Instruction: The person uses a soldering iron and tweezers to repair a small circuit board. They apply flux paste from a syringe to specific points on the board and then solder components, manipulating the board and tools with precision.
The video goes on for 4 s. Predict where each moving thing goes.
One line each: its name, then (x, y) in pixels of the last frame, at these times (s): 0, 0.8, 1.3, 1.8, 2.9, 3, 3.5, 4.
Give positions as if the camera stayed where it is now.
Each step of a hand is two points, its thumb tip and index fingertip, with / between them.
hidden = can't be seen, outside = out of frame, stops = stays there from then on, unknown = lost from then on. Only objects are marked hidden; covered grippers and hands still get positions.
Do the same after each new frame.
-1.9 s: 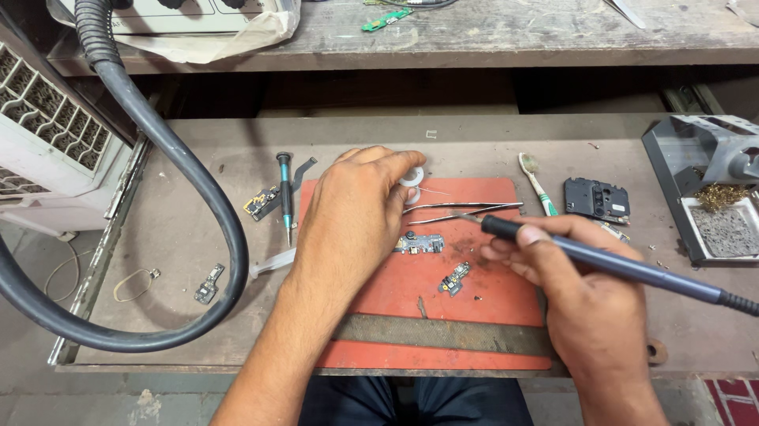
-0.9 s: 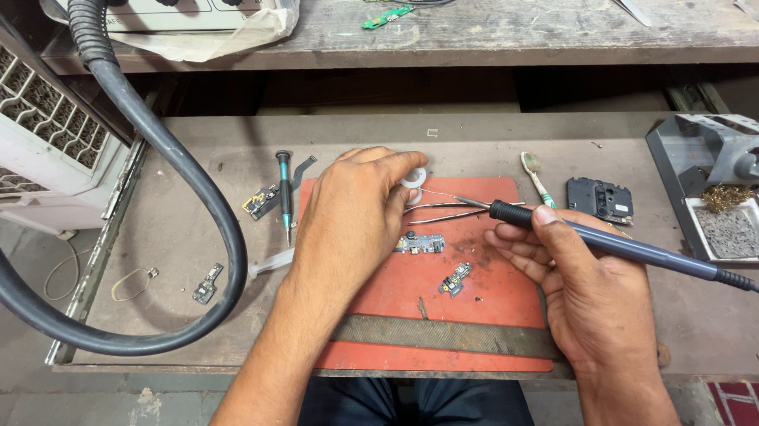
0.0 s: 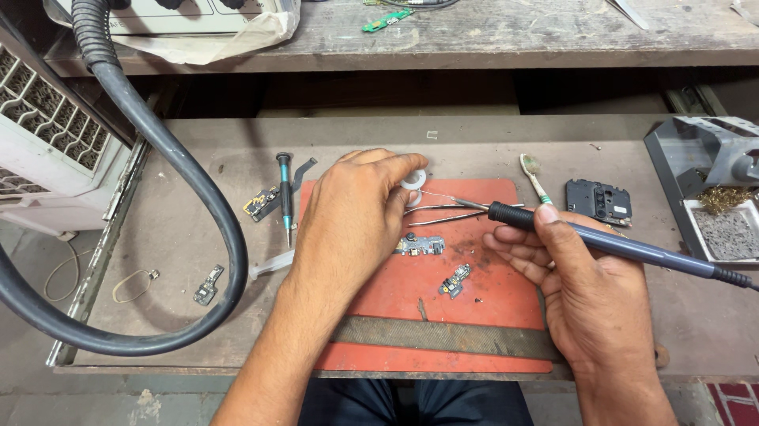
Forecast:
blue-handled soldering iron: (599, 240) (602, 243) (619, 248) (618, 258) (689, 261) (699, 257) (632, 265) (699, 243)
metal tweezers: (460, 213) (460, 213) (460, 213) (460, 213) (482, 210) (486, 204) (359, 199) (357, 218)
left hand: (406, 191)/(421, 160) (403, 192)/(421, 160) (402, 192)/(423, 153) (367, 208)/(381, 169) (442, 237)/(458, 200) (444, 238)/(455, 198) (385, 223)/(377, 205) (381, 240)/(380, 218)
right hand: (550, 214)/(528, 216) (555, 216)/(531, 215) (580, 220)/(553, 216) (577, 236)/(544, 224) (681, 252)/(640, 236) (707, 245)/(655, 238) (596, 239)/(569, 229) (668, 230)/(654, 216)

